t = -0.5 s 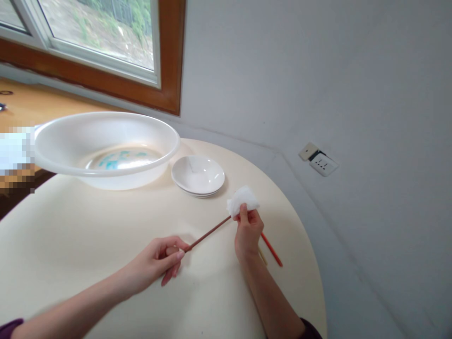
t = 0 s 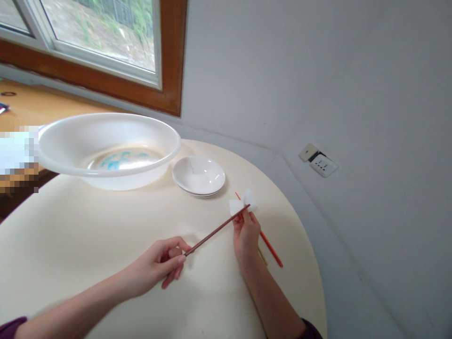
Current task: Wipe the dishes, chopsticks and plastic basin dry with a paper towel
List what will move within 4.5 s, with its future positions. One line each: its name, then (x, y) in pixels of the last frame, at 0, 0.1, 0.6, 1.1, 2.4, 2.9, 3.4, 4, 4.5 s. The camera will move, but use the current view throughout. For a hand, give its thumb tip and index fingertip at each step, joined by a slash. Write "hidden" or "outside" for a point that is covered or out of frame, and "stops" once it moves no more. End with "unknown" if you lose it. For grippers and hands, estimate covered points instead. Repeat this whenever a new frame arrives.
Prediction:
dark brown chopstick: (208, 237) (208, 234) (202, 233) (201, 232) (180, 257) (148, 227) (133, 217) (90, 242) (113, 208)
white paper towel: (242, 202) (239, 203) (220, 222) (223, 209) (190, 268) (198, 258) (201, 243) (191, 244) (190, 242)
left hand: (192, 255)/(190, 257) (190, 254)/(190, 256) (189, 246)/(188, 251) (190, 245)/(188, 250) (174, 233)/(182, 241) (140, 210)/(147, 221) (125, 204)/(133, 213) (171, 239)/(171, 244) (160, 231)/(155, 245)
right hand: (242, 204)/(241, 206) (238, 206)/(238, 207) (225, 217)/(226, 210) (230, 210)/(230, 209) (180, 257)/(184, 273) (190, 247)/(194, 264) (193, 238)/(199, 247) (188, 235)/(186, 249) (195, 229)/(196, 243)

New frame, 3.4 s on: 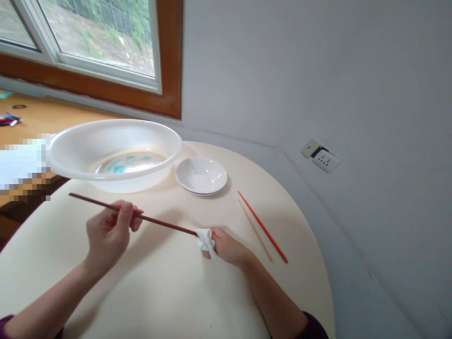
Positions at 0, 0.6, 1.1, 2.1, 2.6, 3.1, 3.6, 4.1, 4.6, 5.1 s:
dark brown chopstick: (140, 217) (101, 241) (121, 208) (174, 233) (173, 234) (178, 230) (166, 238) stops
white paper towel: (206, 241) (196, 242) (195, 240) hidden hidden (239, 229) (211, 249) (208, 240) (200, 241) (204, 237)
light bamboo chopstick: (255, 231) (255, 231) (255, 231) (243, 209) (242, 217) (234, 246) (210, 234) (199, 220) (196, 215) (193, 213)
left hand: (132, 205)/(140, 214) (177, 237)/(177, 242) (166, 230)/(162, 243) (169, 235)/(169, 238) (167, 236)/(170, 235) (177, 238)/(178, 244) (203, 262)/(196, 273) (198, 248)/(190, 264) (192, 245)/(186, 260) (192, 246)/(185, 259)
right hand: (198, 237)/(204, 245) (193, 233)/(192, 247) (199, 228)/(201, 241) (250, 217)/(252, 216) (244, 222)/(248, 223) (232, 225)/(232, 233) (216, 219)/(213, 230) (211, 238)/(208, 223) (203, 237)/(200, 236) (209, 226)/(214, 230)

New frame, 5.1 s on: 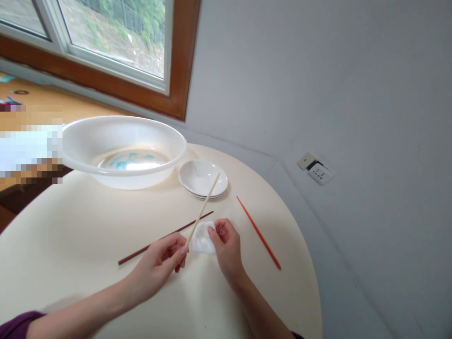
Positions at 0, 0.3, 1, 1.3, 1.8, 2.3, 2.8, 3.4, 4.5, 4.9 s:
white paper towel: (203, 238) (199, 243) (202, 242) (200, 244) (195, 245) (231, 212) (235, 213) (198, 241) (193, 250) (217, 225)
light bamboo chopstick: (201, 214) (202, 214) (206, 218) (211, 226) (216, 234) (208, 235) (204, 231) (156, 224) (211, 237) (202, 242)
left hand: (194, 246)/(185, 259) (194, 248)/(185, 262) (198, 251)/(186, 267) (197, 255)/(187, 268) (196, 257)/(195, 271) (190, 246)/(186, 261) (183, 235)/(179, 249) (185, 234)/(187, 239) (197, 258)/(191, 274) (192, 250)/(182, 271)
right hand: (209, 228)/(213, 232) (205, 235)/(212, 239) (218, 236)/(217, 238) (202, 244)/(209, 240) (191, 253)/(199, 253) (237, 214)/(238, 213) (239, 214)/(239, 215) (196, 246)/(204, 254) (192, 250)/(197, 254) (223, 223)/(221, 229)

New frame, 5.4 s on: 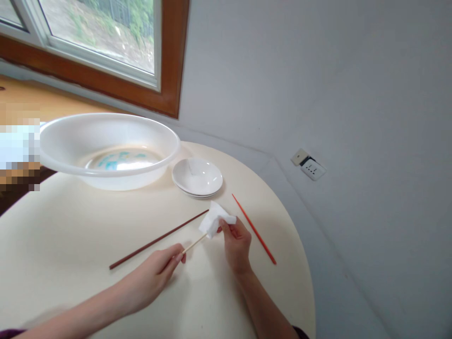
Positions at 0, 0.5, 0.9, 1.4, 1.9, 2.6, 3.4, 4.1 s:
white paper towel: (215, 218) (218, 228) (202, 246) (216, 231) (218, 225) (204, 234) (251, 223) (249, 224)
light bamboo chopstick: (196, 242) (200, 241) (148, 243) (176, 231) (184, 232) (167, 258) hidden hidden
red chopstick: (254, 229) (254, 229) (254, 229) (254, 229) (254, 229) (254, 229) (244, 223) (243, 225)
left hand: (185, 254)/(182, 268) (187, 254)/(189, 268) (183, 244)/(182, 253) (174, 233)/(175, 237) (168, 237)/(172, 240) (185, 288)/(199, 265) (182, 276)/(191, 254) (181, 278)/(190, 258)
right hand: (221, 219)/(219, 227) (223, 221)/(219, 220) (192, 248)/(193, 242) (208, 227)/(203, 227) (214, 225)/(209, 223) (199, 235)/(195, 232) (248, 223)/(250, 224) (245, 225)/(246, 228)

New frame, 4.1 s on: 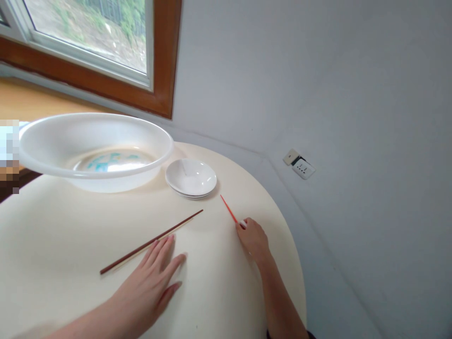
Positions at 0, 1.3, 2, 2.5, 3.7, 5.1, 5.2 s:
white paper towel: (243, 223) (242, 225) (253, 269) (197, 289) (198, 274) (192, 271) (190, 274)
light bamboo chopstick: hidden hidden (258, 256) (191, 270) (200, 263) (197, 258) (200, 263)
left hand: (175, 279)/(184, 259) (175, 273)/(185, 262) (178, 260)/(177, 268) (182, 270)/(184, 280) (191, 302)/(179, 287) (174, 277)/(170, 284) (180, 285)/(173, 289)
right hand: (240, 224)/(241, 227) (237, 223)/(238, 230) (270, 252)/(254, 243) (206, 250)/(204, 256) (218, 249)/(200, 242) (203, 253)/(206, 251) (204, 252)/(204, 254)

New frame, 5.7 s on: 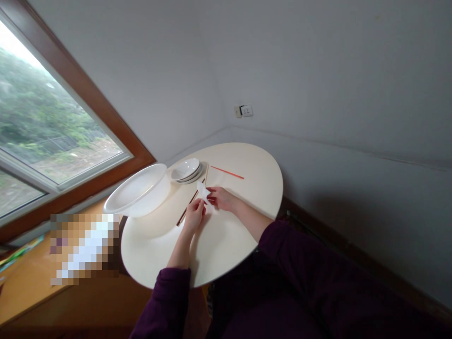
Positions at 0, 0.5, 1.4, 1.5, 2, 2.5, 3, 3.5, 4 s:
white paper towel: (203, 194) (204, 195) (211, 187) (210, 187) (206, 192) (205, 198) (204, 192) (202, 191) (214, 179)
light bamboo chopstick: (204, 186) (210, 186) (189, 195) (188, 196) (173, 198) (178, 193) (196, 177) (209, 183) (201, 194)
left hand: (207, 199)/(207, 207) (204, 198)/(201, 199) (171, 195)/(171, 204) (170, 195)/(170, 205) (191, 195)/(191, 196) (197, 197)/(199, 198) (195, 197)/(197, 195) (202, 201)/(201, 201) (194, 197)/(195, 200)
right hand: (203, 195)/(202, 192) (202, 194)/(204, 193) (207, 186)/(211, 187) (207, 187)/(211, 187) (202, 194)/(206, 194) (198, 200)/(204, 199) (202, 193)/(205, 192) (202, 193)/(203, 193) (211, 180)/(214, 181)

